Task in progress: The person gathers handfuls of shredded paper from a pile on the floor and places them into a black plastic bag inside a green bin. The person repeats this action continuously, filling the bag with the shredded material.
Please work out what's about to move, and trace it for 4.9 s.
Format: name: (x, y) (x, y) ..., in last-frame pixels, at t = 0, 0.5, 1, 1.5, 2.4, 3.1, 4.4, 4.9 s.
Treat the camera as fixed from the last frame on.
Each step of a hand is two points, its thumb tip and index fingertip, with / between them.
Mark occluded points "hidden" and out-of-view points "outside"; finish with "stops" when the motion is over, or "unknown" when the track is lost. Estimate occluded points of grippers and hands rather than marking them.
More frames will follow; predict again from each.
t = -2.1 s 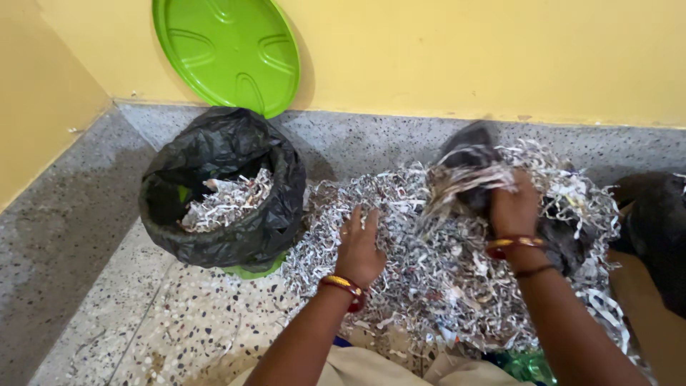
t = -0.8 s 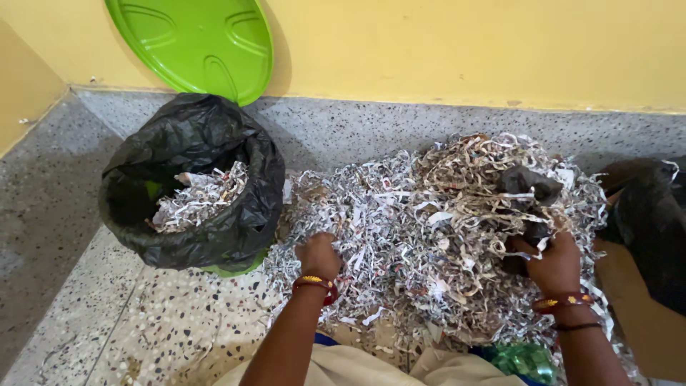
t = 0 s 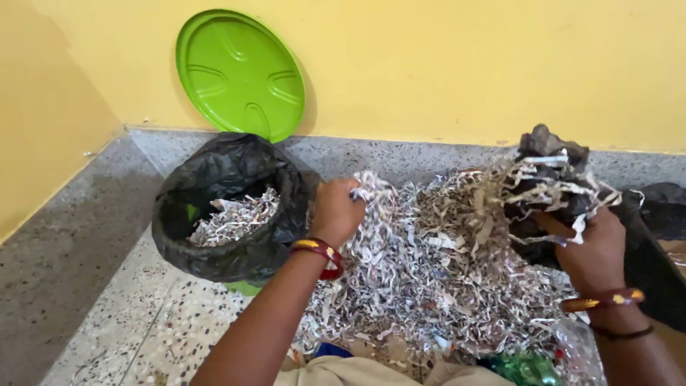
crumpled black plastic bag with paper shreds: (547, 195) (423, 151) (233, 107) (243, 221) stops
handful of shredded paper: (373, 209) (308, 154) (159, 151) (206, 210) (225, 234) hidden hidden hidden
left hand: (359, 202)/(362, 188) (284, 135)/(292, 115) (145, 155)/(140, 133) (225, 246)/(227, 210) (250, 261)/(251, 260) (337, 220)/(307, 171) (417, 300)/(400, 245) (394, 285)/(399, 271)
right hand: (539, 215)/(548, 202) (422, 165)/(421, 152) (233, 117)/(233, 101) (250, 238)/(235, 211) (257, 250)/(252, 247) (373, 235)/(368, 189) (473, 295)/(490, 231) (486, 283)/(494, 238)

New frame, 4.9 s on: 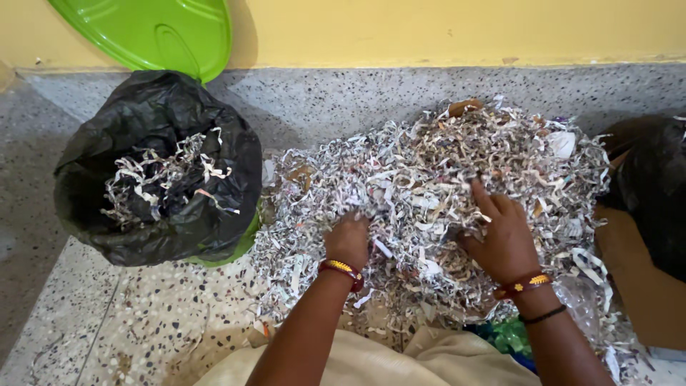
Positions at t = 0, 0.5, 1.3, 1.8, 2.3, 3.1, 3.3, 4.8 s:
handful of shredded paper: (423, 220) (449, 206) (475, 147) (371, 129) (151, 79) (191, 181) (167, 181) (214, 189)
left hand: (359, 239)/(366, 223) (371, 220)/(366, 200) (344, 192)/(346, 162) (253, 180)/(253, 148) outside (119, 235)/(119, 179) (149, 245)/(179, 222) (210, 229)/(215, 222)
right hand: (462, 238)/(475, 184) (512, 231)/(513, 196) (553, 160)/(563, 123) (420, 154)/(423, 115) (97, 67)/(82, 7) (241, 162)/(231, 146) (266, 205)/(273, 190) (223, 221)/(215, 212)

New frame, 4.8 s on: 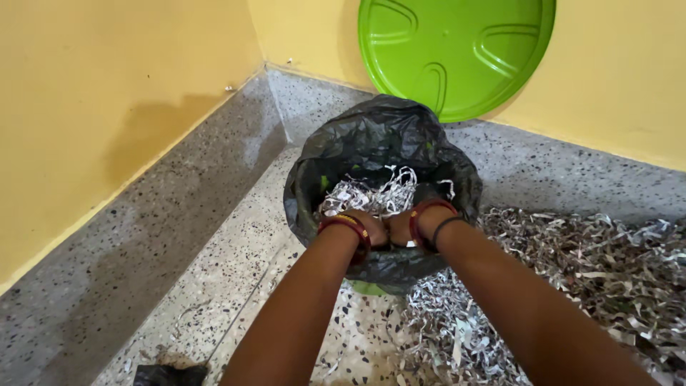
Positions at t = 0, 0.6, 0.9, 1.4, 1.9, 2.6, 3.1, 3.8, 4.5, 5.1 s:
handful of shredded paper: (373, 199) (382, 193) (361, 192) (361, 192) (361, 192) (361, 192) (361, 192) hidden hidden hidden
handful of shredded paper: hidden hidden hidden (523, 329) (523, 329) (547, 358) outside (520, 133) (404, 207) (374, 201)
left hand: (383, 241)/(380, 234) (387, 214)/(382, 185) (500, 263)/(491, 191) (469, 327)/(480, 271) (447, 353)/(449, 292) (459, 316)/(470, 303) (532, 301)/(546, 268) (432, 128)/(419, 77) (380, 231)/(374, 203) (380, 236)/(373, 232)
right hand: (411, 241)/(396, 227) (434, 203)/(431, 179) (492, 260)/(507, 208) (499, 333)/(505, 278) (485, 349)/(481, 303) (552, 340)/(536, 313) (673, 327)/(679, 287) (523, 119)/(527, 77) (458, 254)/(475, 214) (389, 233)/(388, 229)

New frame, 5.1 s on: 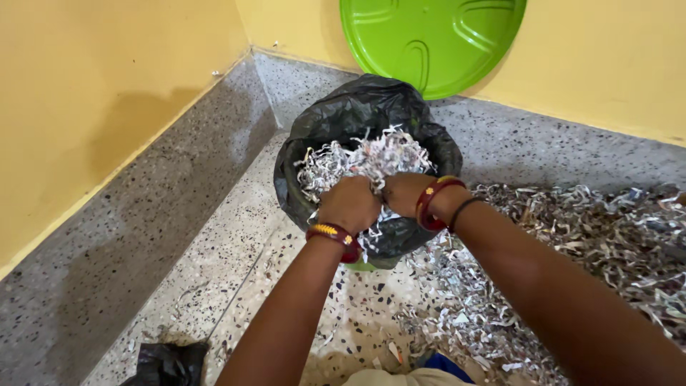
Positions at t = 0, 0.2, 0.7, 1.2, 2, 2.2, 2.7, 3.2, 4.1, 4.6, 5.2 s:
handful of shredded paper: (367, 163) (373, 166) (379, 159) (386, 160) (374, 175) (372, 173) (346, 166) stops
left hand: (373, 199)/(367, 197) (371, 183)/(370, 176) (357, 161)/(348, 129) (352, 152)/(339, 126) (380, 212)/(376, 211) (379, 208)/(377, 205) (440, 189)/(434, 139) outside (672, 319)/outside (647, 295)/(673, 283) (669, 264)/(672, 245)
right hand: (383, 199)/(382, 196) (396, 210)/(397, 208) (392, 196)/(384, 188) (372, 230)/(369, 215) (389, 208)/(390, 206) (390, 202)/(391, 199) (560, 214)/(568, 171) outside outside outside outside

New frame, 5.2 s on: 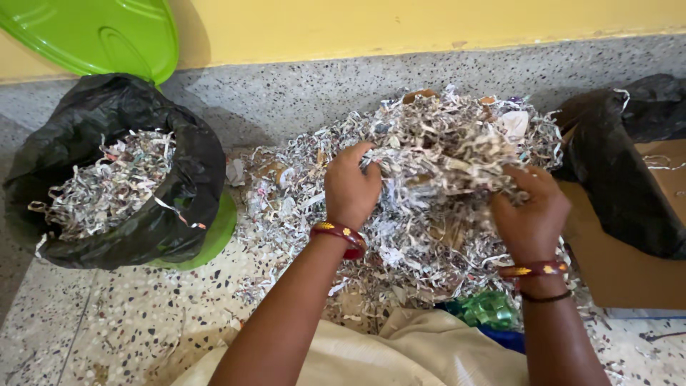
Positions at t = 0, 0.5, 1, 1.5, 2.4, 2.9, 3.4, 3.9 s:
handful of shredded paper: (439, 161) (441, 178) (449, 188) (414, 135) (51, 76) (138, 201) (129, 193) (64, 188)
left hand: (376, 165)/(373, 148) (385, 209)/(392, 162) (363, 191)/(366, 167) (274, 112)/(286, 90) (11, 154)/outside (126, 253)/(140, 228) (130, 228)/(132, 189) (96, 207)/(100, 174)
right hand: (495, 196)/(505, 168) (454, 218)/(481, 180) (507, 206)/(514, 182) (489, 137)/(490, 123) outside (150, 222)/(148, 210) (134, 199)/(135, 193) (163, 197)/(164, 170)

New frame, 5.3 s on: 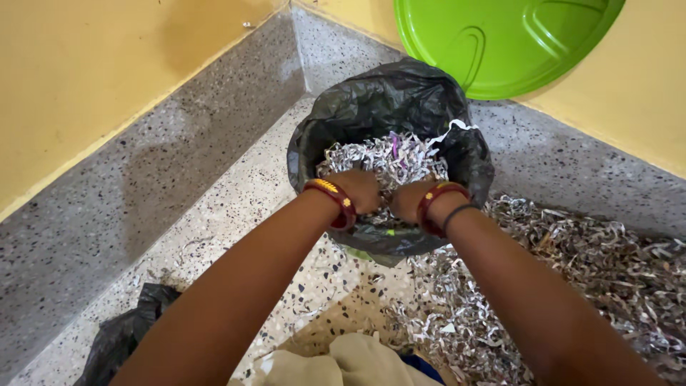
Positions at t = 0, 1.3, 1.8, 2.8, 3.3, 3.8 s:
left hand: (375, 202)/(365, 197) (479, 184)/(503, 132) outside (604, 304)/(607, 301) outside outside
right hand: (398, 207)/(404, 210) (513, 217)/(529, 183) outside outside outside outside

